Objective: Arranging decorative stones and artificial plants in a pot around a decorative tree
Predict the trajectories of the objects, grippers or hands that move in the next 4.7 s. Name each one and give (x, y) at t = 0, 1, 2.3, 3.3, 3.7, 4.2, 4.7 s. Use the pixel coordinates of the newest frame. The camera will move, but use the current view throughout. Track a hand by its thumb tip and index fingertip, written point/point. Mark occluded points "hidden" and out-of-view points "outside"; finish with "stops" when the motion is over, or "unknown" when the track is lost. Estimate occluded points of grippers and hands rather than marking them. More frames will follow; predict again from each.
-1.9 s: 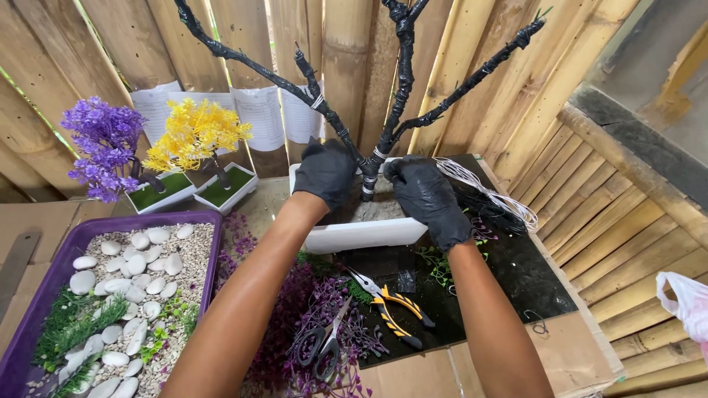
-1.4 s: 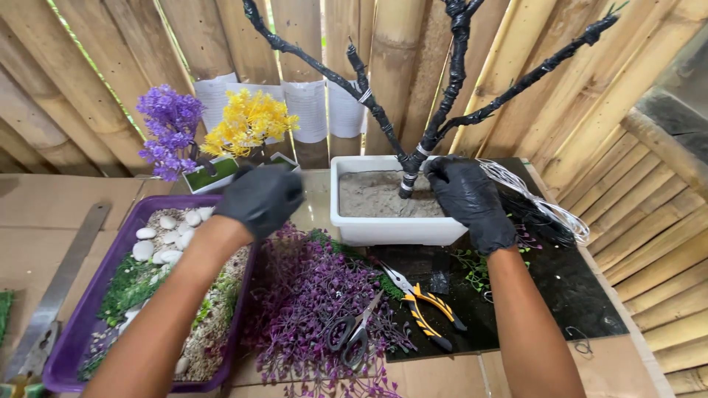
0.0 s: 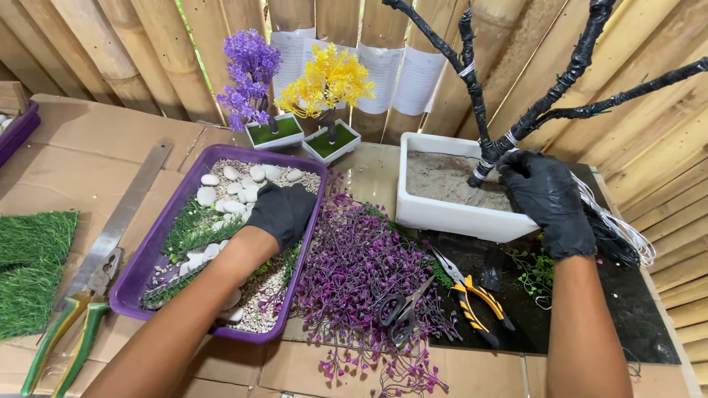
handful of small beige gravel: hidden (274, 180) (457, 170) (461, 170) stops
left hand: (298, 208)/(306, 210) (293, 168)/(286, 176) (482, 141)/(467, 144) (450, 172)/(453, 166) (450, 174)/(457, 166) (455, 162)/(456, 162) (452, 163)/(452, 161)
right hand: (507, 170)/(504, 162) (500, 162)/(501, 153) (505, 165)/(504, 159) (512, 163)/(508, 159) (506, 165)/(501, 157) (469, 164)/(465, 159) (468, 163)/(468, 160)

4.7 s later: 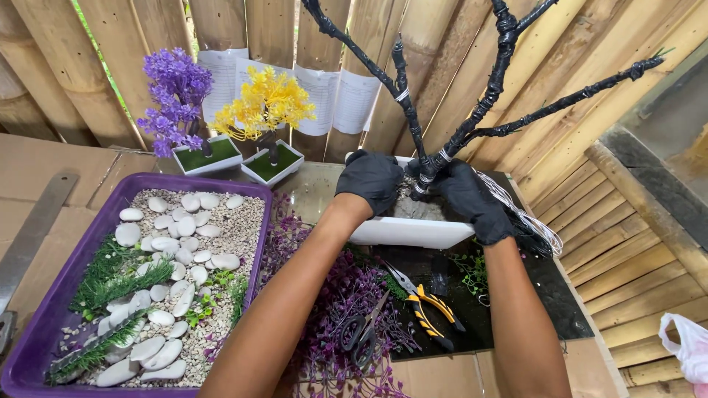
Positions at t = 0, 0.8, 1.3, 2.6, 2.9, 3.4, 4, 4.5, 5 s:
left hand: (396, 179)/(395, 177) (394, 188)/(418, 165) (396, 193)/(403, 181) (396, 177)/(389, 175) (395, 177)/(387, 174) (393, 175)/(383, 173) (402, 191)/(396, 180) stops
right hand: (411, 179)/(410, 176) (416, 182)/(412, 178) (424, 184)/(420, 180) (426, 175)/(418, 174) (418, 183)/(416, 180) (424, 180)/(427, 181) (426, 180)/(424, 177) (424, 181)/(419, 177) (414, 179)/(407, 177)

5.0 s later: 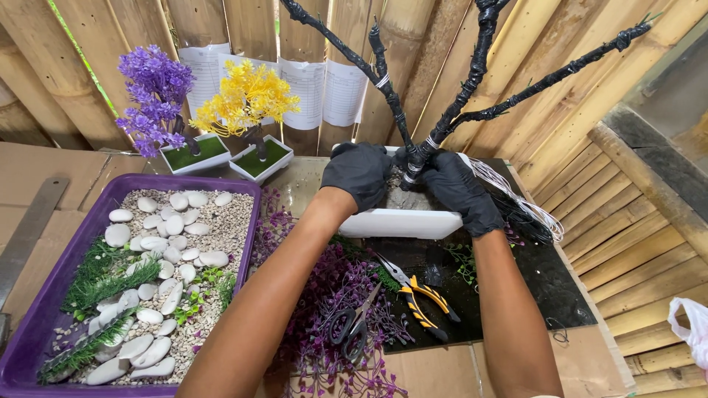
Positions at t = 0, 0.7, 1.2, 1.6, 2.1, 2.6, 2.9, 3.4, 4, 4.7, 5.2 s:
right hand: (400, 168)/(394, 167) (424, 159)/(419, 159) (419, 162)/(418, 159) (418, 163)/(412, 156) (414, 162)/(410, 156) (406, 174)/(402, 170) (406, 173)/(400, 166) (407, 176)/(402, 170) (422, 168)/(418, 164) (424, 170)/(428, 158) (421, 170)/(424, 161)

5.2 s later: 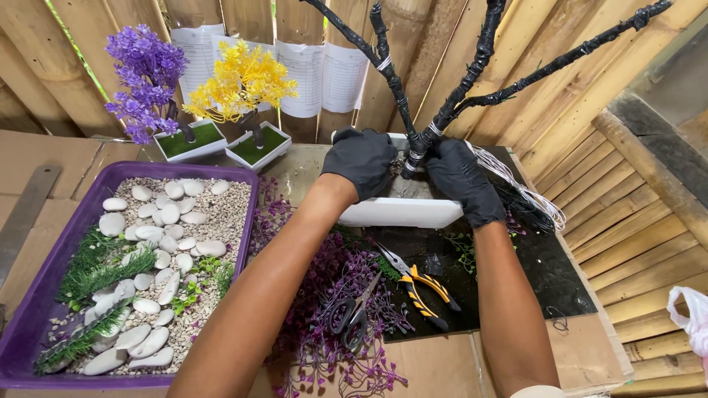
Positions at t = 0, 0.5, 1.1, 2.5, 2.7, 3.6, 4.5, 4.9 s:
left hand: (388, 168)/(382, 158) (392, 166)/(397, 152) (391, 166)/(392, 156) (389, 162)/(378, 148) stops
right hand: (422, 156)/(425, 148) (414, 156)/(412, 150) (414, 151)/(409, 147) (399, 154)/(398, 147) (418, 159)/(409, 151) (414, 168)/(416, 146) (413, 162)/(411, 150) (408, 161)/(405, 151)

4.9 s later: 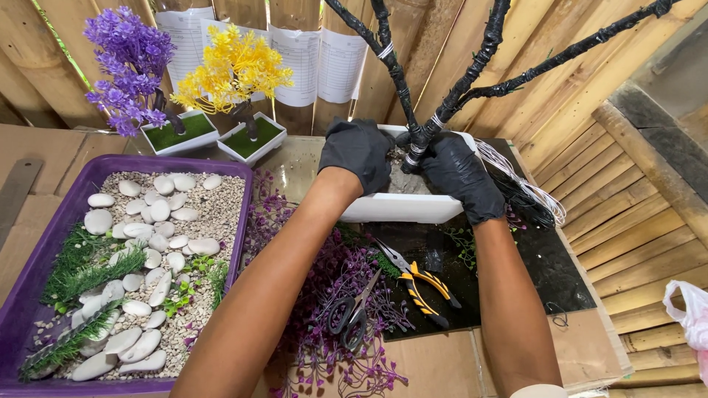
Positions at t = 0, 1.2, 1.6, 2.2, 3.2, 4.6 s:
left hand: (400, 167)/(380, 144) (395, 161)/(390, 154) (390, 158)/(390, 148) (390, 163)/(386, 147) (385, 153)/(390, 145) (387, 166)/(395, 140)
right hand: (408, 158)/(405, 147) (418, 155)/(417, 150) (422, 150)/(419, 147) (415, 151)/(412, 150) (401, 160)/(393, 152) (414, 159)/(417, 149)

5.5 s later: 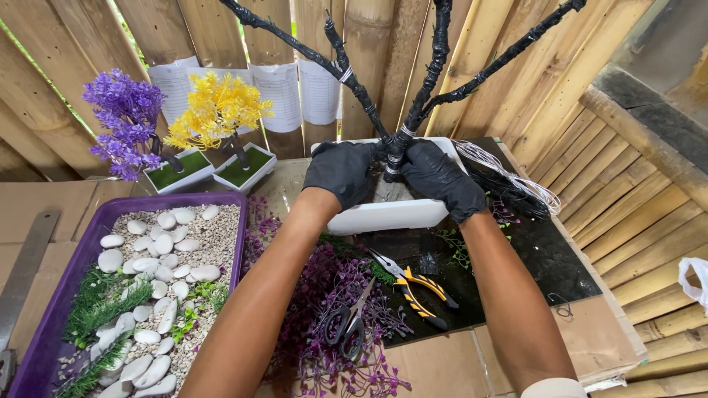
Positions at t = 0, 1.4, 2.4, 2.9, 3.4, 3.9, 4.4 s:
left hand: (371, 180)/(374, 156) (375, 175)/(374, 160) (373, 184)/(371, 171) (373, 177)/(365, 164) (370, 173)/(362, 164) (372, 171)/(364, 158) (371, 176)/(366, 149)
right hand: (397, 164)/(395, 159) (392, 159)/(389, 157) (391, 160)/(385, 156) (392, 164)/(389, 160) (381, 161)/(373, 158) (387, 160)/(380, 155) (397, 166)/(402, 160)

